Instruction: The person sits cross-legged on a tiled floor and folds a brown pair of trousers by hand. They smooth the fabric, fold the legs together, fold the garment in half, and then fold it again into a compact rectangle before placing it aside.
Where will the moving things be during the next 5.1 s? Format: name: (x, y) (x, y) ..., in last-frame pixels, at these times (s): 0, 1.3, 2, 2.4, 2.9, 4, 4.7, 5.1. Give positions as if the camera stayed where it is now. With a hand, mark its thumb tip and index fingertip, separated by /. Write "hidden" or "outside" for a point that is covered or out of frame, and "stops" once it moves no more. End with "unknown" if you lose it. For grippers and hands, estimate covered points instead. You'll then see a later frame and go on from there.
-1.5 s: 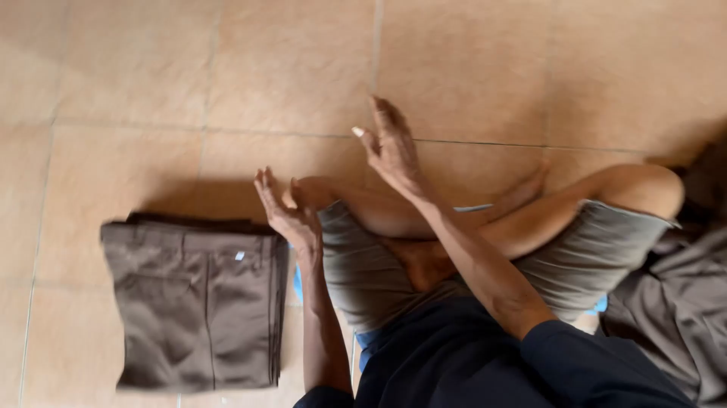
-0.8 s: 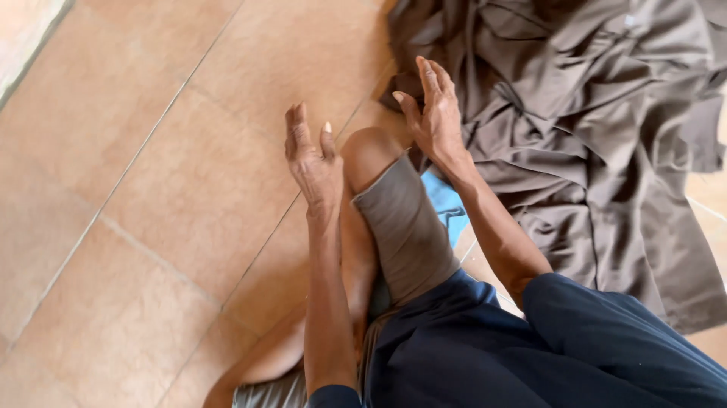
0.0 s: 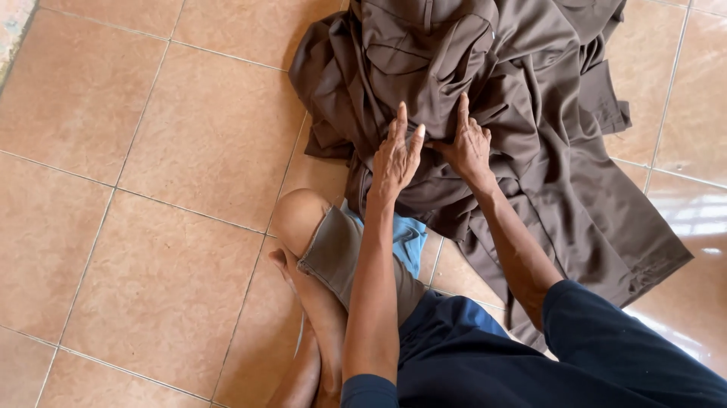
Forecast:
brown trousers: (432, 74) (410, 126) (433, 140) (382, 147) (123, 302) (220, 314) (184, 376) (197, 333)
left hand: (424, 130)/(403, 105) (385, 190)/(373, 182) (412, 191)/(391, 164) (353, 195)/(333, 186) (59, 377)/outside (253, 352)/(231, 363) outside (255, 361)/(236, 353)
right hand: (428, 148)/(466, 94) (451, 149)/(486, 93) (428, 198)/(435, 180) (368, 189)/(367, 178) (86, 332)/(48, 317) (271, 290)/(262, 291) (287, 370)/(267, 353) (197, 322)/(180, 312)

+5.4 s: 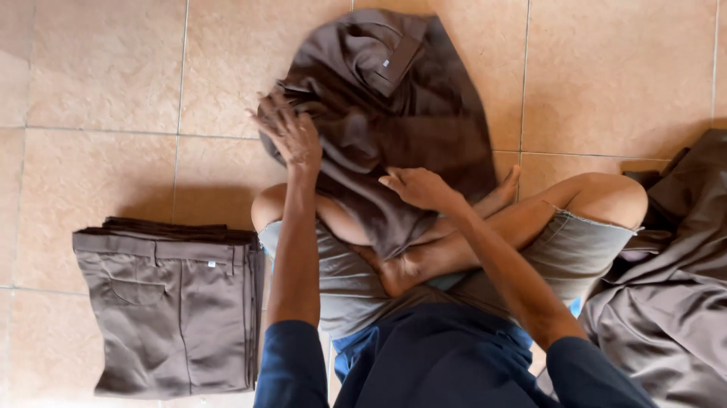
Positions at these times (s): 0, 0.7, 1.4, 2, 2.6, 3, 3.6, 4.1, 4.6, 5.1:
brown trousers: (381, 125) (380, 127) (387, 132) (397, 128) (385, 144) (385, 144) (426, 116) (398, 121) (365, 117) (403, 87)
left hand: (304, 115)/(300, 115) (394, 164)/(388, 140) (396, 186)/(391, 172) (446, 171)/(446, 147) (315, 152)/(318, 153) (311, 150)/(317, 153) (467, 134)/(474, 123) (442, 148)/(450, 129) (437, 76)/(435, 46) (272, 147)/(253, 152)
right hand: (377, 178)/(387, 173) (423, 116)/(453, 95) (452, 143)/(455, 120) (453, 171)/(440, 156) (458, 182)/(479, 168) (465, 186)/(468, 165) (487, 151)/(495, 130) (486, 139)/(495, 117) (375, 187)/(361, 169) (439, 146)/(445, 133)

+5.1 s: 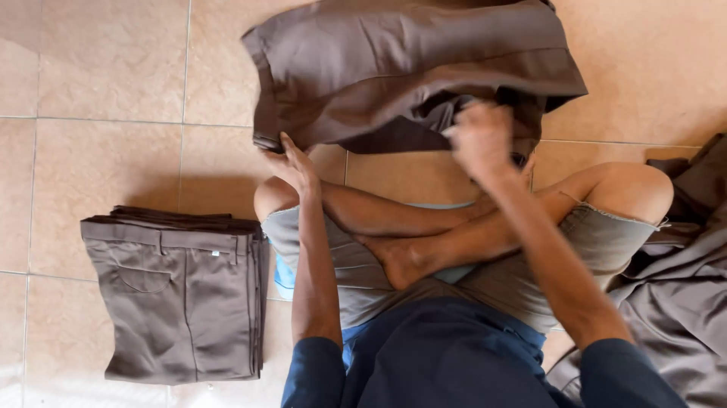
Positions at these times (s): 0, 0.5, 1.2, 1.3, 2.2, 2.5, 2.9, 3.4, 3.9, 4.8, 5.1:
brown trousers: (415, 74) (412, 79) (425, 108) (423, 111) (415, 125) (414, 114) (411, 113) (422, 102) (443, 62) (425, 77) (436, 63)
left hand: (278, 136)/(259, 142) (259, 128)/(239, 127) (251, 144)/(232, 137) (251, 145)/(234, 138) (246, 143)/(227, 139) (239, 146)/(216, 151) (238, 146)/(215, 153) (236, 139)/(220, 141) (263, 69)/(251, 71) (463, 142)/(445, 96) (413, 85)/(433, 65)
right hand: (451, 136)/(458, 122) (517, 114)/(523, 80) (512, 132)/(532, 131) (530, 113)/(550, 123) (442, 163)/(444, 153) (480, 128)/(479, 129) (517, 117)/(512, 104) (512, 115)/(501, 106) (583, 83)/(574, 73) (502, 110)/(493, 106) (500, 113)/(501, 106)

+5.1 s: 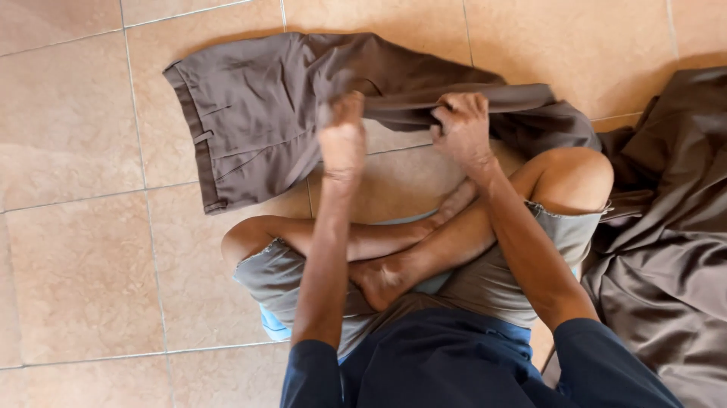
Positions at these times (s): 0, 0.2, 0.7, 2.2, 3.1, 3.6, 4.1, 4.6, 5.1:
brown trousers: (363, 91) (319, 105) (318, 142) (307, 163) (319, 159) (316, 152) (314, 142) (326, 141) (282, 79)
left hand: (346, 115)/(360, 94) (251, 117)/(262, 90) (243, 211)/(250, 188) (245, 216)/(234, 194) (248, 211)/(238, 189) (246, 210)/(239, 189) (252, 206)/(246, 189) (258, 197)/(256, 185) (206, 138)/(185, 117)
right hand: (437, 124)/(435, 117) (436, 117)/(437, 116) (410, 140)/(413, 151) (465, 109)/(462, 111) (409, 160)/(402, 165) (428, 148)/(419, 148) (450, 122)/(450, 124) (472, 134)/(467, 136) unknown

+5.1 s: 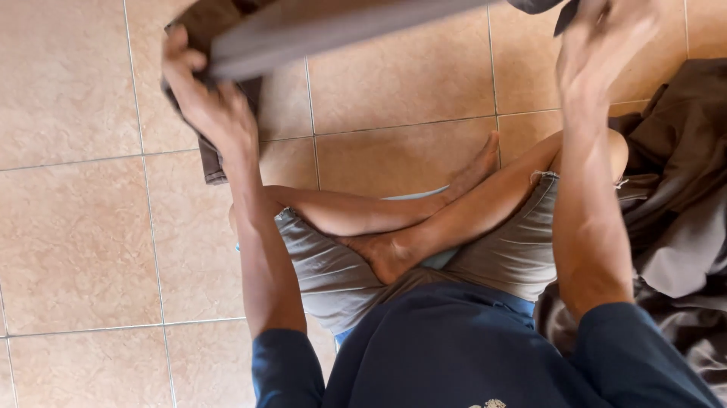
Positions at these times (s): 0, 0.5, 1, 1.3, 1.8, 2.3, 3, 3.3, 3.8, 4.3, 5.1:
brown trousers: (307, 34) (353, 100) (344, 98) (343, 105) (323, 121) (331, 120) (331, 120) (333, 112) (334, 108) stops
left hand: (223, 94)/(204, 68) (284, 136)/(275, 124) (324, 151)/(303, 126) (330, 128)/(304, 112) (303, 126)/(283, 135) (314, 117)/(279, 109) (345, 129)/(316, 108) (357, 135)/(329, 112) stops

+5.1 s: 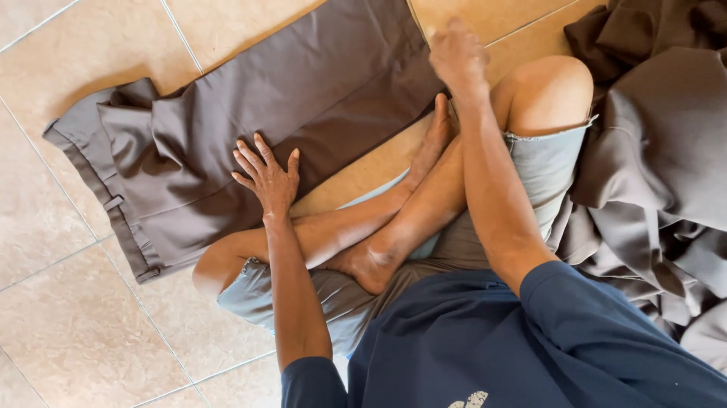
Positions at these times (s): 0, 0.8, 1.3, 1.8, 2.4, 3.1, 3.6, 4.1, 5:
brown trousers: (256, 125) (254, 132) (232, 153) (255, 129) (260, 121) (221, 147) (264, 104) (260, 110) (277, 107)
left hand: (295, 152)/(254, 138) (281, 170)/(266, 157) (294, 156)/(286, 149) (296, 158)/(292, 151) (395, 69)/(384, 76) (251, 183)/(238, 192) (310, 116)/(298, 122) (281, 146)/(272, 150) (277, 138)/(272, 138)
right hand: (432, 37)/(446, 37) (409, 61)/(419, 55) (349, 75)/(351, 65) (401, 54)/(410, 41) (434, 15)/(442, 25) (343, 103)/(352, 96) (427, 21)/(445, 24) (420, 46)/(430, 42) (431, 31)/(439, 28)

